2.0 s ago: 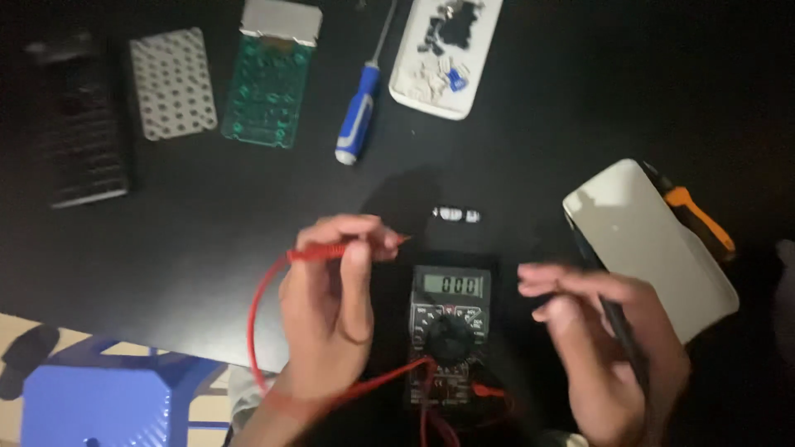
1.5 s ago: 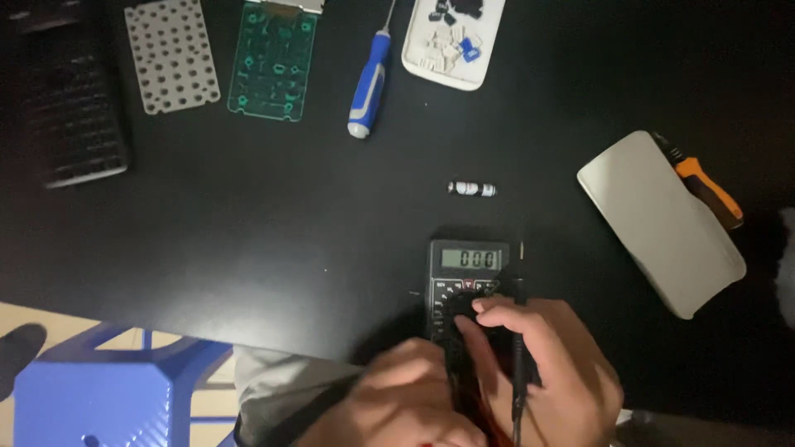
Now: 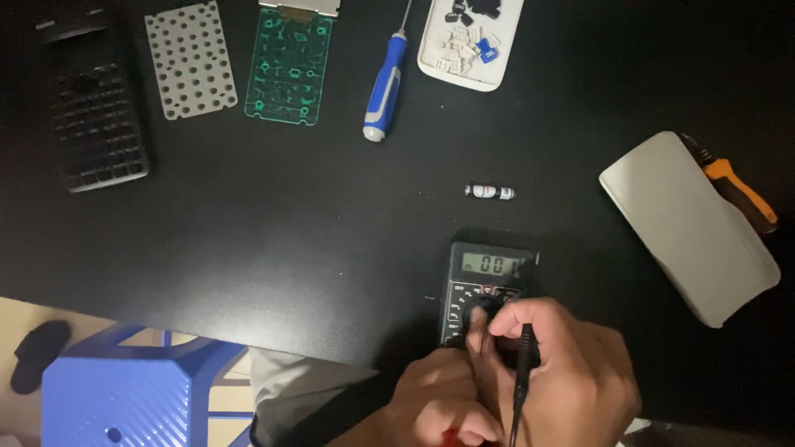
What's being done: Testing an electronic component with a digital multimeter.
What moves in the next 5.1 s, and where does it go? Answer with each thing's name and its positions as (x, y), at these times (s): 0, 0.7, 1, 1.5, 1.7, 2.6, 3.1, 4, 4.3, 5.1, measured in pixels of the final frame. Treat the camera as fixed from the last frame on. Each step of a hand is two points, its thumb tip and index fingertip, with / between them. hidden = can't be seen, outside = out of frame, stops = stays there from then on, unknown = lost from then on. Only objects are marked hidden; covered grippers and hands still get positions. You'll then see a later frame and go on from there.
red multimeter probe: (452, 438) (333, 417) (372, 193) (405, 177) (411, 176) (417, 174) (416, 174) (413, 174) (416, 173) (418, 170)
black multimeter probe: (525, 354) (610, 262) (648, 220) (608, 210) (595, 209) (590, 205) stops
left hand: (488, 419)/(488, 445) (353, 405)/(410, 397) (347, 183)/(385, 192) (390, 166)/(398, 168) (400, 163)/(406, 169) (413, 163)/(414, 164) (409, 163)/(409, 163) (407, 166)/(407, 164) (410, 162)/(409, 163) (411, 158)/(414, 162)
right hand: (485, 309)/(494, 332) (543, 321)/(545, 311) (656, 214)/(608, 180) (598, 192)/(570, 199) (580, 190)/(554, 200) stops

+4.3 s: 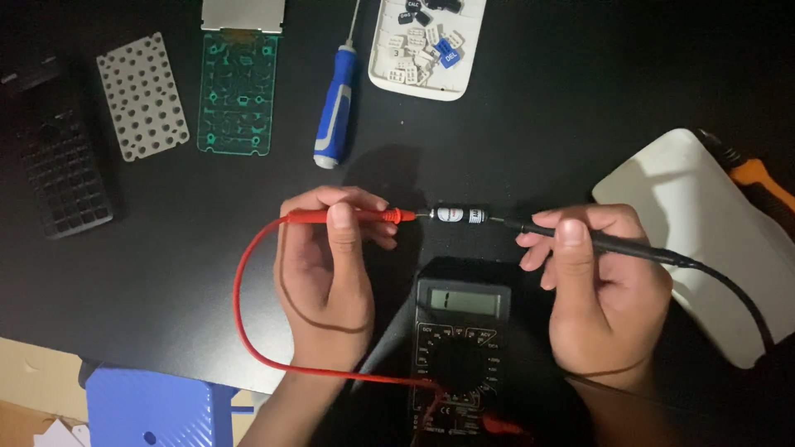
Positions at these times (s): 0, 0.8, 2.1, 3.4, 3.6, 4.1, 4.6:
left hand: (338, 208)/(350, 201) (337, 205)/(356, 200) (336, 205)/(352, 198) (336, 202)/(350, 195) (340, 198)/(356, 194) (341, 202)/(367, 200) (337, 204)/(362, 200)

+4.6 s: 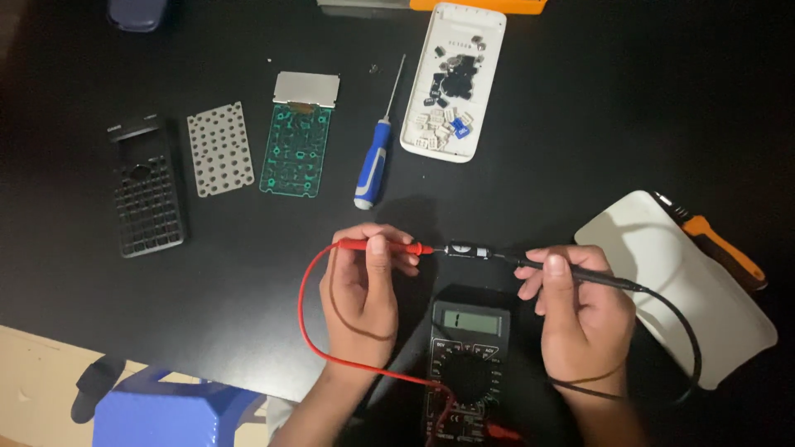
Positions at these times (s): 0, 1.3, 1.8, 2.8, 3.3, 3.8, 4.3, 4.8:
red multimeter probe: (386, 247) (370, 262) (379, 428) (386, 429) (342, 317) (387, 243) (393, 239) (395, 239)
black multimeter probe: (574, 272) (623, 286) (489, 381) (476, 366) (597, 286) (598, 261) (585, 268) (580, 268)
black digital multimeter: (467, 371) (467, 371) (448, 373) (449, 372) (467, 375) stops
left hand: (375, 238)/(391, 237) (349, 255)/(371, 252) (359, 431)/(393, 430) (367, 428)/(398, 425) (306, 315)/(331, 316) (368, 237)/(387, 235) (377, 234)/(394, 231) (380, 233)/(396, 230)
right hand: (561, 256)/(536, 259) (596, 272)/(570, 269) (460, 389)/(467, 396) (453, 380)/(462, 385) (572, 288)/(556, 225) (581, 246)/(563, 246) (577, 250)/(546, 258) (574, 250)/(542, 257)

